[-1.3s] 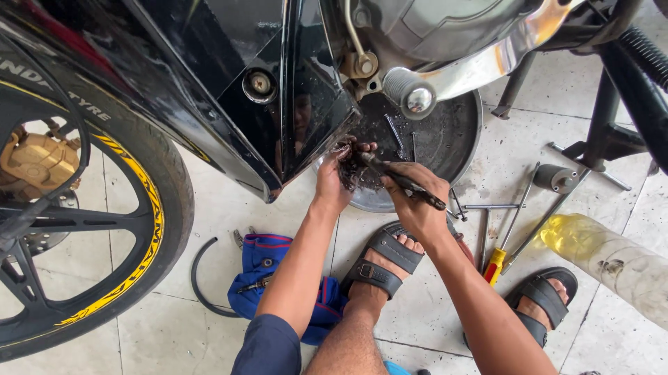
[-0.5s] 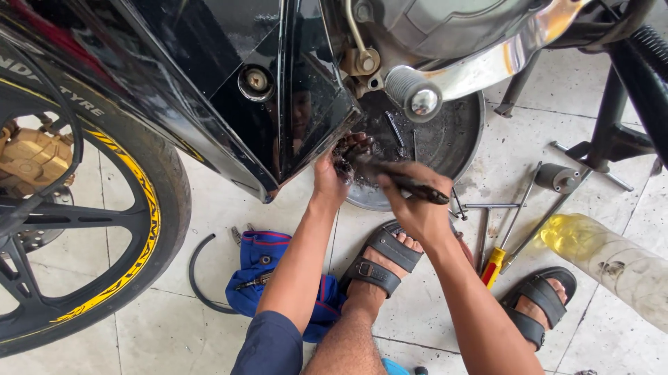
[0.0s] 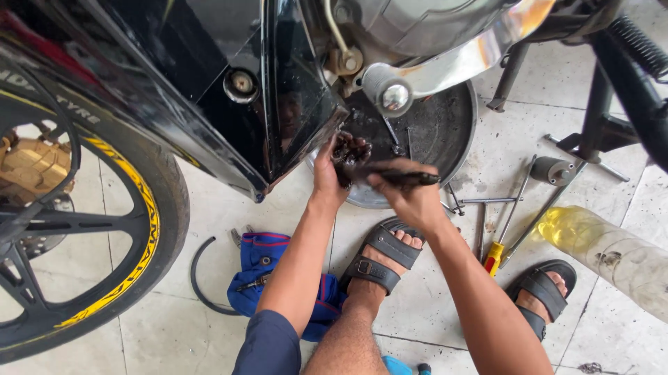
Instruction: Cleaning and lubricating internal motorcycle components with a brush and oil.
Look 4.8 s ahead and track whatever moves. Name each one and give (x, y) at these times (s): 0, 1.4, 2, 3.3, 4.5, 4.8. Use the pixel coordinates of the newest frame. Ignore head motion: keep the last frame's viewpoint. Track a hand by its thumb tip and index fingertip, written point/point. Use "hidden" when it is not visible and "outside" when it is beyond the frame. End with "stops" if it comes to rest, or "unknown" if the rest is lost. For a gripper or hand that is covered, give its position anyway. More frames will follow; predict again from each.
black-handled paintbrush: (392, 177) (400, 180) (471, 148) (425, 152) (423, 166) (410, 157)
bunch of small greasy metal parts: (350, 155) (354, 152) (353, 146) (367, 157) (352, 163) (347, 159)
left hand: (332, 137)/(349, 139) (344, 126)/(358, 127) (364, 138)/(363, 135) (370, 161)/(371, 153) (363, 163)/(363, 155) (356, 160)/(358, 151)
right hand: (373, 178)/(374, 169) (382, 173)/(383, 162) (445, 146)/(451, 137) (408, 146)/(415, 138) (400, 173)/(401, 163) (394, 162)/(394, 152)

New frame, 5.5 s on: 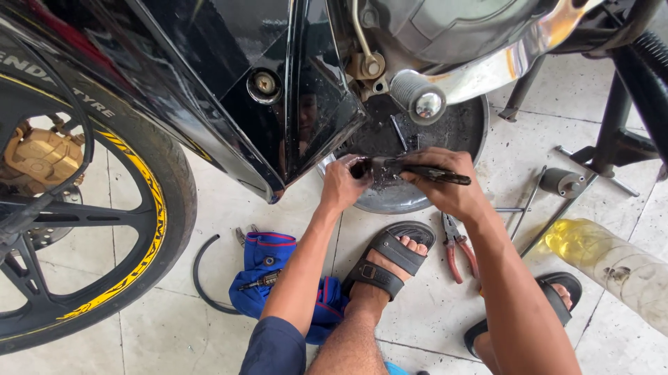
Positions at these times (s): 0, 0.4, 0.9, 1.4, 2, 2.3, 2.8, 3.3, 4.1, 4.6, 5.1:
black-handled paintbrush: (417, 172) (398, 169) (414, 177) (423, 154) (407, 157) (421, 141) (412, 152) (435, 179) (486, 167) (499, 167) (504, 164)
bunch of small greasy metal parts: (359, 169) (356, 164) (357, 166) (351, 158) (343, 161) (355, 164) (379, 172) (368, 167) hidden hidden hidden
left hand: (374, 174)/(370, 160) (365, 164)/(366, 154) (371, 166)/(368, 163) (360, 160)/(356, 159) (350, 152)/(347, 151) (374, 164)/(368, 163) (385, 176)/(387, 175) (376, 173)/(380, 159) (393, 121)/(386, 126) (410, 130)/(403, 137) (429, 143)/(420, 146)
right hand: (401, 176)/(400, 168) (394, 173)/(392, 162) (399, 174)/(398, 164) (406, 164)/(407, 154) (397, 160)/(400, 150) (405, 149)/(406, 138) (401, 157)/(403, 146) (417, 181)/(418, 169) (474, 162)/(478, 157) (488, 163)/(492, 158) (491, 158)/(496, 153)

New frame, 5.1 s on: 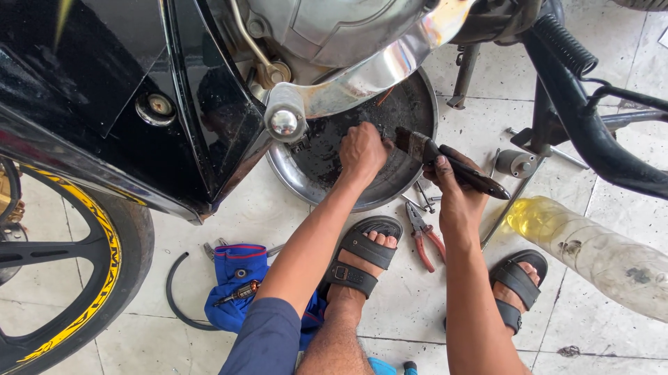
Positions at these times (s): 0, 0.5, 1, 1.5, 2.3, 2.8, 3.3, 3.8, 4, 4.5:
black-handled paintbrush: (449, 162) (391, 138) (368, 158) (382, 155) (372, 163) (417, 152) (412, 165) (388, 142) stops
clear plastic bottle of yellow liquid with red cap: (592, 252) (592, 252) (592, 252) (592, 252) (592, 252) (592, 252) (592, 252) (592, 252) (608, 260) (595, 190)
bunch of small greasy metal parts: hidden (326, 158) (316, 162) (318, 165) (318, 168) (317, 167) (315, 166) (314, 166) (325, 177) (348, 179)
left hand: (386, 144)/(378, 148) (332, 151)/(334, 157) (331, 163)/(329, 158) (329, 166)/(332, 165) (315, 146)/(320, 144) (332, 126)/(337, 140) (333, 108)/(336, 111) (308, 144)/(317, 143) (317, 160)/(323, 159) (345, 165)/(351, 165)
right hand: (438, 156)/(445, 150) (370, 139)/(378, 129) (344, 157)/(349, 146) (352, 158)/(353, 149) (339, 173)/(342, 162) (385, 159)/(389, 149) (408, 155)/(409, 153) (490, 224)/(511, 232) (542, 235)/(601, 262) (538, 200)/(647, 182)

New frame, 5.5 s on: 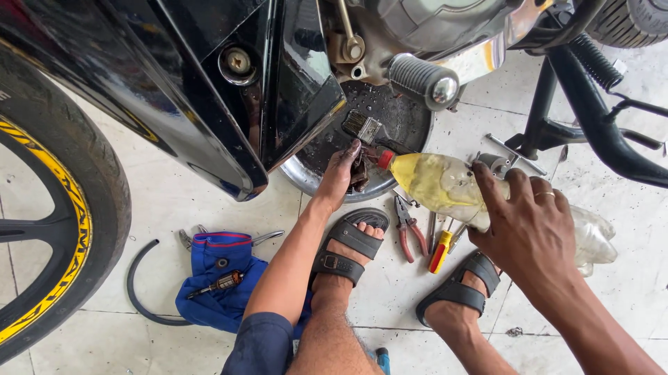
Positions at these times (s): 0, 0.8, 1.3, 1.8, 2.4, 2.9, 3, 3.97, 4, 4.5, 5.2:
clear plastic bottle of yellow liquid with red cap: (496, 203) (504, 204) (506, 202) (512, 202) (513, 199) (509, 197) (508, 196) (516, 194) (516, 195) (520, 195) (520, 200)
bunch of small greasy metal parts: (358, 170) (348, 162) (346, 157) (344, 149) (345, 148) (347, 151) (347, 153) (356, 160) (355, 160) (359, 162) (361, 163)
left hand: (357, 143)/(374, 160) (337, 132)/(350, 141) (340, 132)/(347, 135) (329, 126)/(345, 125) (328, 128)/(347, 123) (333, 131)/(351, 124) (333, 131)/(353, 124) (353, 156)/(367, 130) (353, 156)/(367, 130) (357, 153)/(364, 138) (360, 154)/(365, 144)
right hand: (470, 227)/(481, 159) (472, 229)/(471, 153) (479, 227)/(472, 150) (485, 224)/(480, 147) (487, 223)/(482, 148) (484, 225)/(478, 145) (483, 224)/(479, 145) (490, 221)/(485, 147) stops

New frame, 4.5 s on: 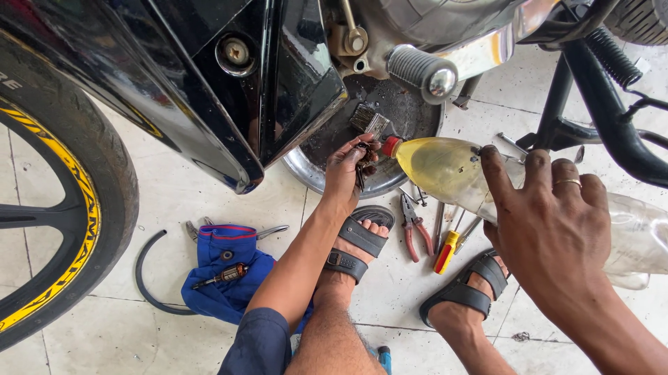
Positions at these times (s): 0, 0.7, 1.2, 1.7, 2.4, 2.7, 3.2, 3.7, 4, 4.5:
clear plastic bottle of yellow liquid with red cap: (527, 196) (526, 200) (527, 200) (527, 199) (521, 201) (524, 200) (528, 203) (529, 207) (523, 213) (522, 212)
left hand: (363, 151)/(371, 136) (366, 152)/(372, 142) (360, 144)/(379, 142) (365, 155)/(376, 145) (373, 155)/(381, 150) (373, 157)/(384, 152) (372, 152)/(388, 146) (367, 150)/(387, 145) (367, 145)/(379, 148) (352, 137)/(364, 158)
right hand: (499, 218)/(494, 145) (499, 221)/(494, 148) (498, 221)/(496, 147) (499, 222)/(498, 148) (492, 225)/(490, 150) (494, 224)/(495, 150) (498, 225)/(497, 149) (501, 229)/(498, 152) (495, 239)/(489, 162) (495, 239)/(489, 163)

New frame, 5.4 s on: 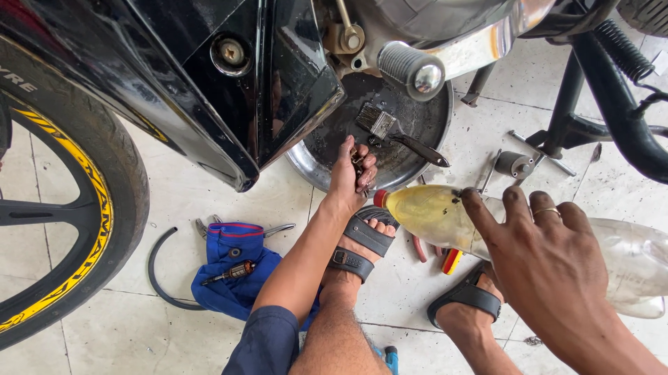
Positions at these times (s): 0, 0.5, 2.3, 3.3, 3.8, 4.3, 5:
clear plastic bottle of yellow liquid with red cap: (522, 240) (526, 228) (532, 199) (505, 256) (512, 256) (577, 246) (581, 260)
bunch of small greasy metal parts: (358, 165) (358, 167) (343, 179) (254, 293) (254, 289) hidden hidden
left hand: (349, 136)/(359, 155) (349, 143)/(369, 141) (338, 175)/(344, 198) (268, 305)/(253, 286) (243, 306)/(239, 281) (297, 214)/(298, 206) (359, 125)/(378, 99)
right hand: (503, 242)/(480, 182) (508, 238)/(491, 173) (471, 237)/(489, 221) (325, 268)/(340, 249) (327, 263)/(340, 248) (482, 217)/(518, 214) (544, 235)/(581, 263)

